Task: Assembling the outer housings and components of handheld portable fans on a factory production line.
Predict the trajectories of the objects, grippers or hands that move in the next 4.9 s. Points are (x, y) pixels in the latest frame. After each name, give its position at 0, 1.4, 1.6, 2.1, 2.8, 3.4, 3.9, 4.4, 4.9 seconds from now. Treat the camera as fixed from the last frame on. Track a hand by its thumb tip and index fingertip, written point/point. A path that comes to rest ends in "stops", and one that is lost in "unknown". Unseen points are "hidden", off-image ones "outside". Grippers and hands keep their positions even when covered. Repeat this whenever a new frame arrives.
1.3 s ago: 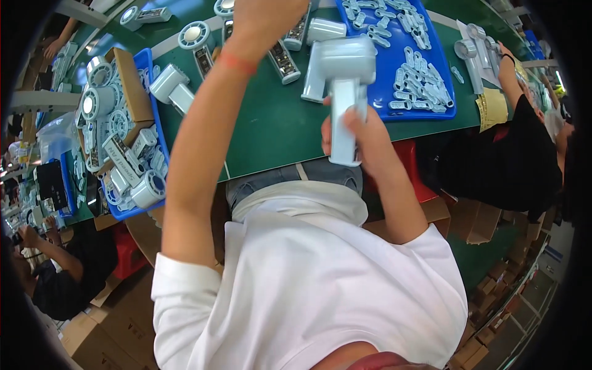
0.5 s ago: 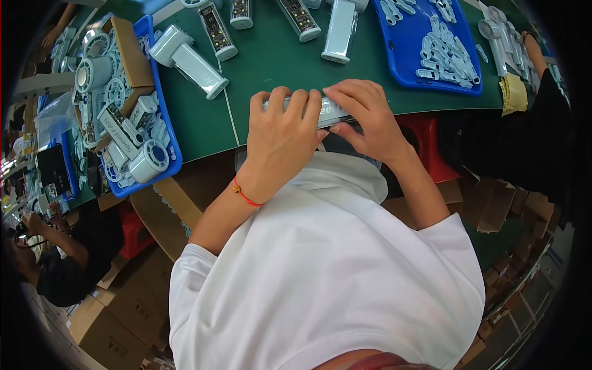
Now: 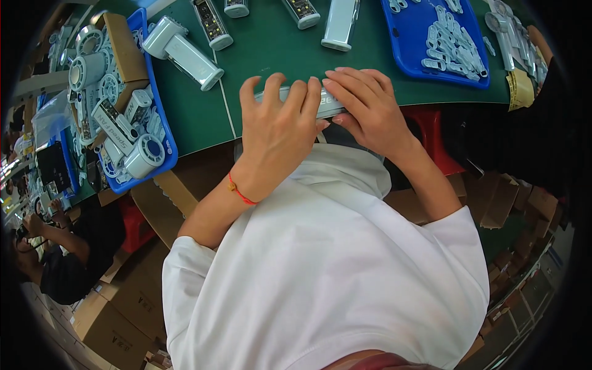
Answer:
light blue handheld fan: (310, 100) (317, 103) (313, 96) (309, 100) (312, 91) (232, 39) outside (155, 11) (155, 11)
left hand: (314, 115)/(312, 88) (304, 110)/(308, 100) (300, 100)/(304, 91) (322, 112)/(310, 85) (324, 93)/(307, 75) (219, 77)/(205, 53) (151, 1)/(131, 1) unknown
right hand: (336, 115)/(330, 82) (333, 119)/(324, 90) (331, 109)/(321, 83) (343, 114)/(329, 85) (344, 102)/(327, 70) (250, 132)/(246, 68) (434, 18)/outside (434, 23)/outside outside

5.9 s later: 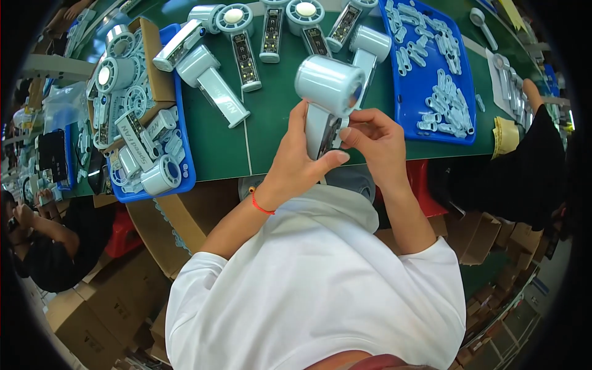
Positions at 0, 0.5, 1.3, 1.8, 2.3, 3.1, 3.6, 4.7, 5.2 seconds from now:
light blue handheld fan: (327, 106) (327, 100) (340, 98) (379, 129) (335, 135) (323, 149) (318, 149) stops
left hand: (349, 158)/(311, 96) (341, 143)/(309, 92) (337, 136)/(328, 99) (320, 141)/(300, 93) (331, 210)/(344, 214) (316, 160)/(325, 137) (313, 151)/(319, 135) (311, 150)/(317, 137) (320, 161)/(323, 138)
right hand: (343, 133)/(345, 116) (338, 124)/(343, 112) (343, 114)/(335, 95) (327, 132)/(337, 97) (316, 154)/(319, 127) (336, 162)/(336, 135) (329, 161)/(334, 136) (331, 161)/(331, 139) (336, 161)/(333, 138)

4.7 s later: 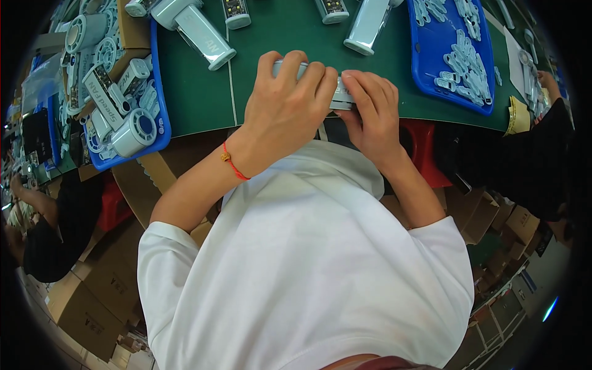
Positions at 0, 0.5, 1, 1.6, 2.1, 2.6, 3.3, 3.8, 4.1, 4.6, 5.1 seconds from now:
light blue handheld fan: (324, 88) (322, 85) (322, 80) (351, 46) (364, 41) (355, 32) (419, 116) (252, 23) (262, 12) (263, 36) (272, 31)
small light blue button cover: hidden hidden hidden (361, 77) (364, 80) (359, 70) hidden hidden hidden hidden (300, 66)
left hand: (314, 90)/(323, 72) (326, 105)/(332, 73) (330, 100)/(332, 68) (326, 70)/(280, 22) (340, 91)/(337, 46) (341, 106)/(329, 20) (299, 83)/(302, 64) (309, 42)/outside (306, 24)/outside (310, 77)/(293, 36) (314, 98)/(264, 29)
right hand: (339, 108)/(343, 77) (345, 108)/(345, 75) (348, 99)/(345, 74) (356, 96)/(378, 49) (354, 93)/(378, 43) (358, 79)/(344, 33) (350, 89)/(359, 50) outside unknown

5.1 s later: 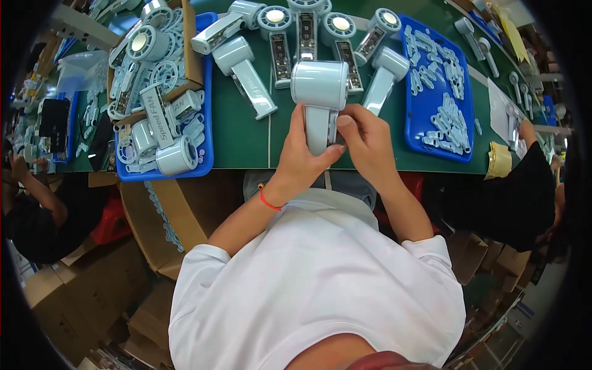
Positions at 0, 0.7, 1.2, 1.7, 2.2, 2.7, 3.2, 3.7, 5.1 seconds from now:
light blue handheld fan: (319, 104) (336, 107) (340, 106) (351, 103) (362, 112) (354, 128) (354, 124) (350, 125) (349, 123)
small light blue button cover: (334, 128) (348, 129) (347, 128) (353, 123) (362, 133) hidden hidden hidden hidden
left hand: (340, 148)/(311, 99) (352, 148)/(328, 102) (350, 144)/(334, 109) (355, 137)/(346, 114) (360, 148)/(343, 111) (349, 148)/(364, 120) (354, 138)/(364, 118) (357, 139)/(361, 119) (348, 127)/(359, 115)
right hand: (337, 118)/(337, 116) (355, 120)/(355, 120) (354, 118)/(359, 124) (359, 111)/(356, 132) (358, 132)/(355, 104) (364, 151)/(368, 121) (361, 144)/(371, 121) (362, 143)/(369, 124) (359, 144)/(366, 121)

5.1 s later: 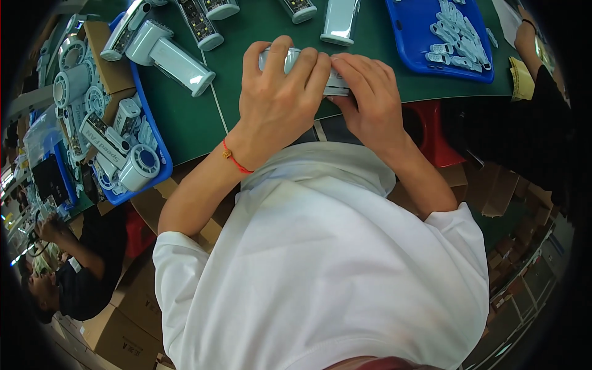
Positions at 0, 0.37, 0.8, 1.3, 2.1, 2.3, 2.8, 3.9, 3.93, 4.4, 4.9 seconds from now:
light blue handheld fan: (313, 72) (316, 77) (310, 69) (244, 37) hidden hidden hidden hidden hidden hidden hidden
light blue handheld fan: hidden hidden hidden hidden hidden hidden outside (255, 67) (255, 65) (264, 50) (286, 42)
small light blue button cover: hidden hidden hidden (267, 63) hidden outside outside hidden hidden hidden hidden
small light blue button cover: hidden hidden hidden hidden hidden hidden hidden (361, 60) (353, 69) (318, 70) (315, 68)
left hand: (311, 78)/(320, 57) (324, 94)/(321, 63) (330, 87)/(324, 61) (274, 101)/(248, 40) unknown
right hand: (338, 95)/(334, 63) (341, 97)/(335, 67) (342, 92)/(336, 63) (286, 120)/(284, 60) unknown

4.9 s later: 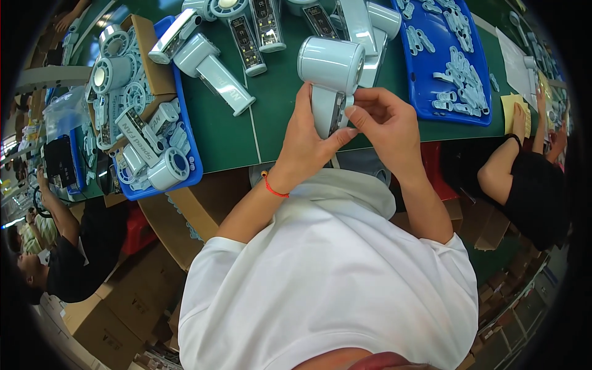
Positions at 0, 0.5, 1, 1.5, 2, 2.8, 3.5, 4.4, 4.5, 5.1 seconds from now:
light blue handheld fan: (329, 86) (329, 84) (327, 85) (339, 89) (339, 94) (356, 99) (333, 108) (331, 95) (331, 96) (335, 92)
small light blue button cover: (347, 110) (345, 106) (342, 106) (345, 113) (342, 117) (355, 119) hidden (340, 115) stops
left hand: (355, 134)/(318, 78) (350, 126)/(316, 79) (346, 122)/(314, 79) (344, 127)/(327, 94) (340, 130)/(327, 95) (359, 124)/(339, 96) (342, 132)/(325, 107) (340, 132)/(318, 98) (338, 131)/(319, 98) (347, 136)/(330, 96)
right hand: (349, 111)/(353, 98) (347, 107)/(352, 97) (344, 103)/(350, 96) (348, 107)/(337, 89) (351, 108)/(333, 92) (366, 116)/(343, 97) (359, 126)/(336, 106) (352, 100)/(327, 95) (353, 99)/(327, 98) (348, 109)/(332, 93)

